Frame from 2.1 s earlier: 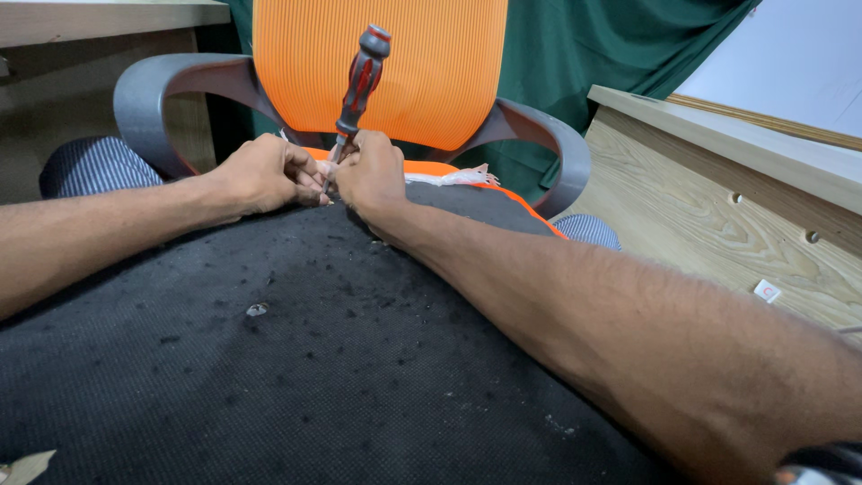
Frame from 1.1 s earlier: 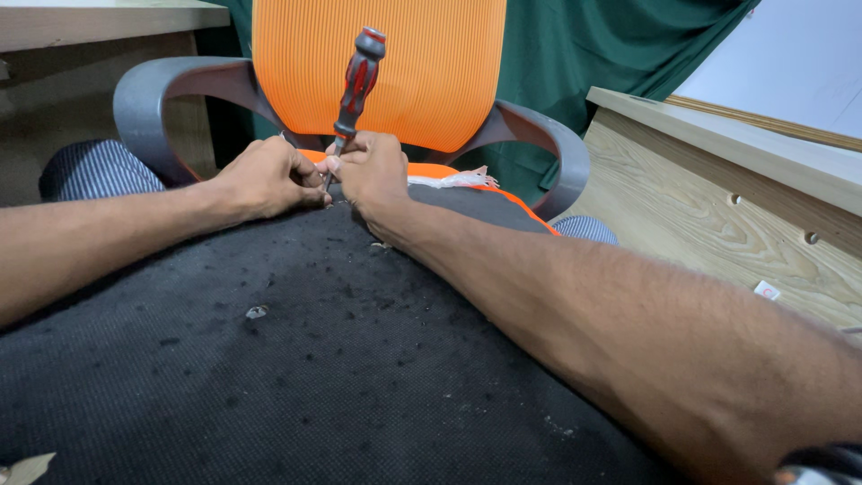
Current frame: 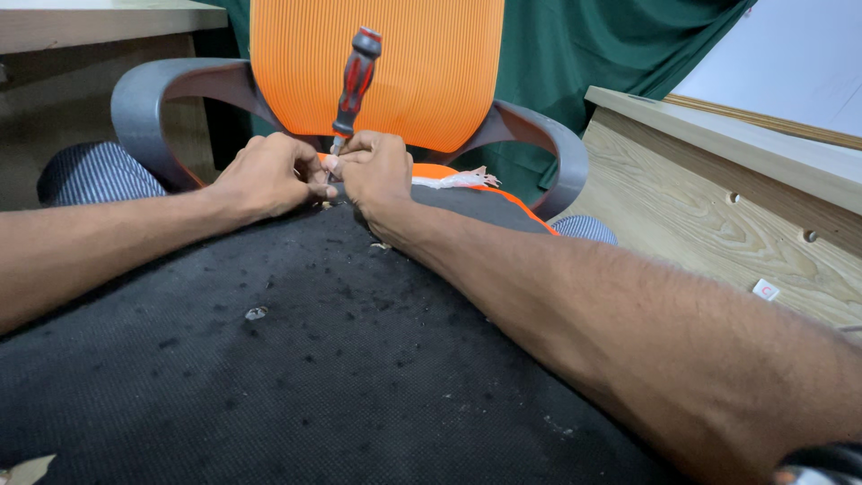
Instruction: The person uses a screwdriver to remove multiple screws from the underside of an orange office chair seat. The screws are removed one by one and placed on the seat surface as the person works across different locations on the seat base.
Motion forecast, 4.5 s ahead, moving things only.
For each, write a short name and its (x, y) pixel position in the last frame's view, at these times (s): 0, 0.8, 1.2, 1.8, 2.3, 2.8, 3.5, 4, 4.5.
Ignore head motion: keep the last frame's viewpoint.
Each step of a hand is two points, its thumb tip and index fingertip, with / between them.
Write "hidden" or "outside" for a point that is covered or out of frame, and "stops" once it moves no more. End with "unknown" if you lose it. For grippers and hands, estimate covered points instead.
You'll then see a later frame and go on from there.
red and black screwdriver: (349, 105) (320, 100) (337, 103) (367, 154) (444, 205) (468, 232) (504, 233) (556, 230) (546, 232)
small dark screw: hidden hidden hidden hidden (346, 192) (344, 193) (373, 205) (399, 216) (376, 212)
left hand: (327, 193)/(315, 188) (314, 193)/(320, 189) (309, 193)/(320, 187) (333, 162)/(317, 171) (334, 194)/(336, 192) (328, 194)/(335, 192) (461, 227)/(476, 218) (392, 222)/(399, 211) (369, 212)/(372, 187)
right hand: (329, 162)/(339, 161) (315, 153)/(318, 159) (319, 159)/(332, 162) (329, 136)/(343, 146) (418, 191)/(442, 179) (480, 238)/(474, 228) (504, 237)/(493, 221) (514, 221)/(541, 226) (520, 221)/(555, 228)

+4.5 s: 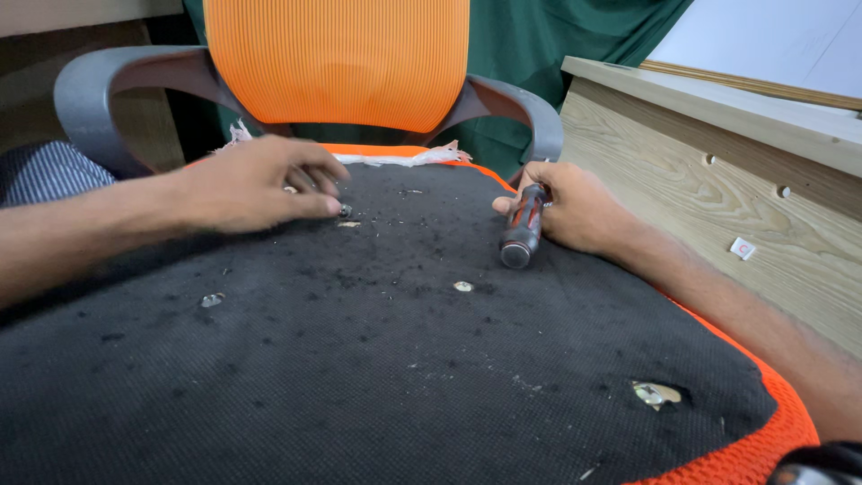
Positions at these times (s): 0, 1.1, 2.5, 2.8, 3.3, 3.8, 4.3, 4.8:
red and black screwdriver: (527, 218) (534, 185) (425, 198) (382, 176) (501, 101) (562, 151) (548, 147) (513, 131)
orange seat cushion with black underside: (343, 313) (342, 287) (334, 333) stops
small dark screw: hidden hidden hidden hidden (477, 219) (478, 251) (465, 246) (440, 250)
left hand: (339, 208)/(340, 180) (152, 187)/(130, 216) (385, 242)/(391, 186) (356, 170)/(354, 170) (408, 271)/(420, 223) (406, 299)/(434, 260) (419, 295)/(436, 258) (400, 277)/(396, 256)
right hand: (499, 208)/(535, 213) (542, 195)/(566, 202) (464, 201)/(470, 192) (448, 192)/(450, 189) (479, 177)/(483, 186) (501, 200)/(499, 214) (486, 195)/(486, 216) (455, 200)/(456, 209)

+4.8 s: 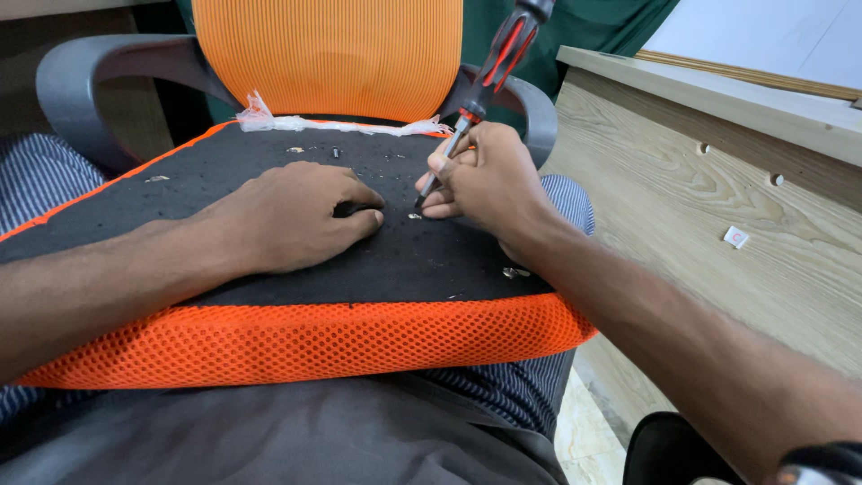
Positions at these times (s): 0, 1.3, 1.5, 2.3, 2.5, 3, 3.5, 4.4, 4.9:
red and black screwdriver: (485, 89) (426, 91) (425, 94) (471, 93) (470, 93) (568, 104) (626, 113) (601, 104) (542, 93)
small dark screw: (419, 203) (418, 213) (416, 215) (423, 207) (421, 207) (481, 239) (511, 266) stops
left hand: (380, 224)/(378, 210) (428, 149)/(440, 158) (431, 159)/(435, 170) (422, 223)/(426, 207) (414, 224)/(415, 210) (430, 223)/(430, 201) (495, 282)/(510, 266) (500, 271)/(503, 259) (510, 266)/(506, 258)
right hand: (432, 155)/(434, 166) (430, 176)/(428, 183) (453, 120)/(449, 135) (450, 113)/(441, 127) (451, 115)/(442, 120) (547, 118)/(544, 134) (599, 124)/(604, 132) (568, 118)/(584, 121) (531, 95)/(517, 117)

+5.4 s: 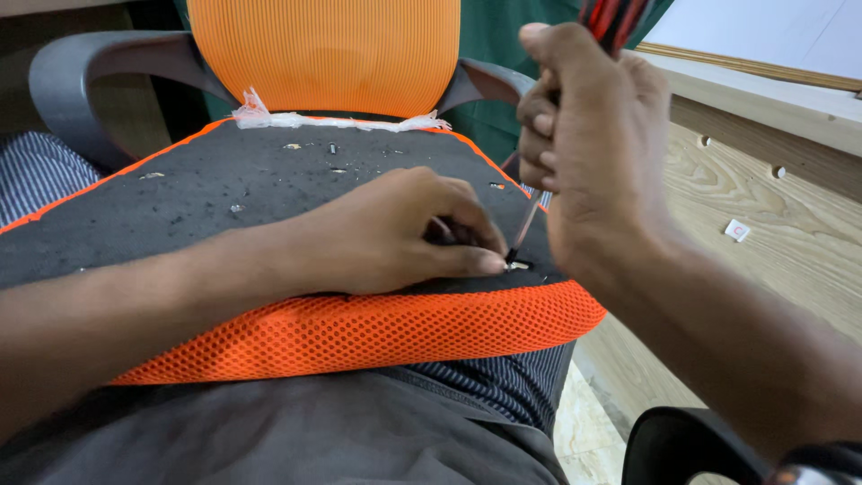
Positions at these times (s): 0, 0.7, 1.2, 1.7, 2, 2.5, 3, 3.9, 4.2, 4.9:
red and black screwdriver: (586, 81) (517, 83) (503, 98) (509, 81) (582, 97) (548, 98) (489, 90) (448, 98) (446, 99) (436, 111)
orange seat cushion with black underside: (312, 226) (312, 226) (312, 226) (312, 226) (317, 228) (311, 220) (299, 204) (272, 201) (286, 195) (267, 195)
small dark screw: (510, 257) hidden hidden (515, 246) (512, 249) hidden hidden (451, 207) (446, 210) (429, 216)
left hand: (493, 271)/(492, 255) (517, 259)/(490, 264) (511, 261)/(491, 260) (200, 168)/(163, 159) (161, 183)/(103, 201) (142, 173)/(124, 193) (161, 166)/(144, 157) (423, 213)/(421, 207) (416, 228)/(416, 213) (401, 214)/(383, 208)
right hand: (536, 39)/(562, 91) (486, 46)/(497, 93) (530, 36)/(469, 72) (482, 86)/(480, 125) (541, 118)/(542, 129) (513, 137)/(510, 155) (461, 129)/(470, 152) (436, 139)/(432, 154) (434, 151)/(431, 165) (417, 166)/(421, 177)

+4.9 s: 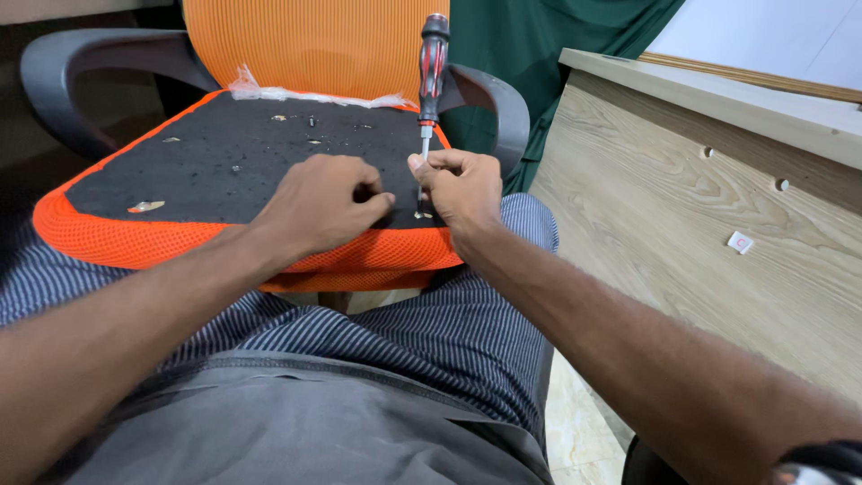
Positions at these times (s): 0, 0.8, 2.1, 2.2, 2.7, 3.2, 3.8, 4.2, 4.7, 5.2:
red and black screwdriver: (428, 108) (418, 109) (333, 116) (331, 114) (356, 109) (355, 107) (370, 108) (384, 113) (381, 112) (405, 120)
small dark screw: (420, 207) hidden hidden hidden hidden hidden (363, 223) (363, 224) (379, 226) (394, 227)
left hand: (391, 203)/(376, 197) (320, 272)/(373, 207) (353, 220)/(356, 222) (353, 220)/(355, 224) (356, 221)/(358, 222) (362, 222)/(360, 220) (358, 222)/(355, 220) (363, 225)/(355, 224) (369, 230)/(363, 230) (372, 239)/(384, 233)
right hand: (410, 159)/(413, 170) (378, 172)/(383, 184) (344, 199)/(347, 200) (345, 201)/(348, 201) (349, 199)/(354, 198) (353, 169)/(353, 186) (363, 154)/(347, 164) (371, 165)/(356, 169) (372, 171)/(363, 171) (396, 172)/(385, 176)

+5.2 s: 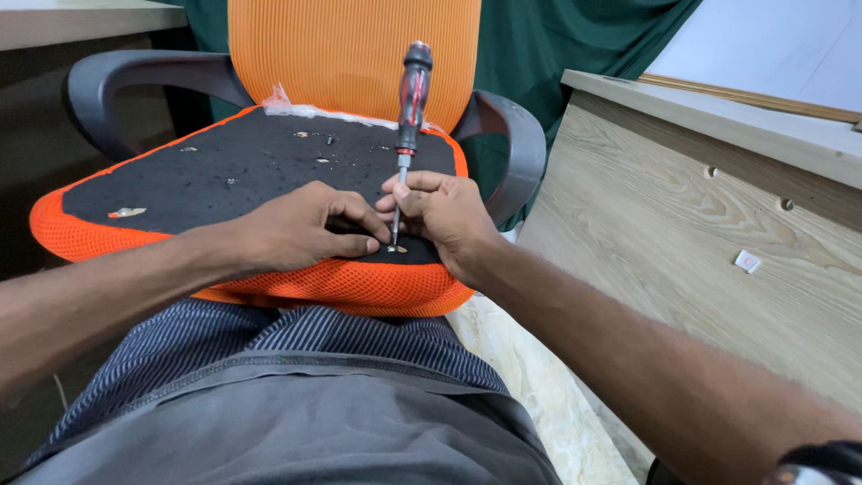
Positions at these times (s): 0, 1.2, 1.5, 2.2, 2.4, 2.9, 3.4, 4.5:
red and black screwdriver: (408, 135) (411, 137) (415, 138) (416, 140) (416, 144) (421, 145) (461, 127) (463, 129)
small dark screw: (395, 240) (402, 234) (403, 235) (404, 236) (407, 240) (421, 238) (428, 232) (420, 233)
left hand: (372, 251)/(384, 245) (383, 243)/(391, 237) (385, 244)/(392, 236) (386, 247)/(394, 238) (389, 253)/(398, 241) (399, 258)/(413, 244) (403, 247)/(421, 232) (392, 247)/(414, 234)
right hand: (397, 185)/(387, 189) (404, 185)/(393, 189) (405, 187)/(395, 189) (406, 187)/(395, 192) (409, 189)/(398, 195) (418, 190)/(409, 196) (431, 185)/(430, 191) (432, 173)/(431, 183)

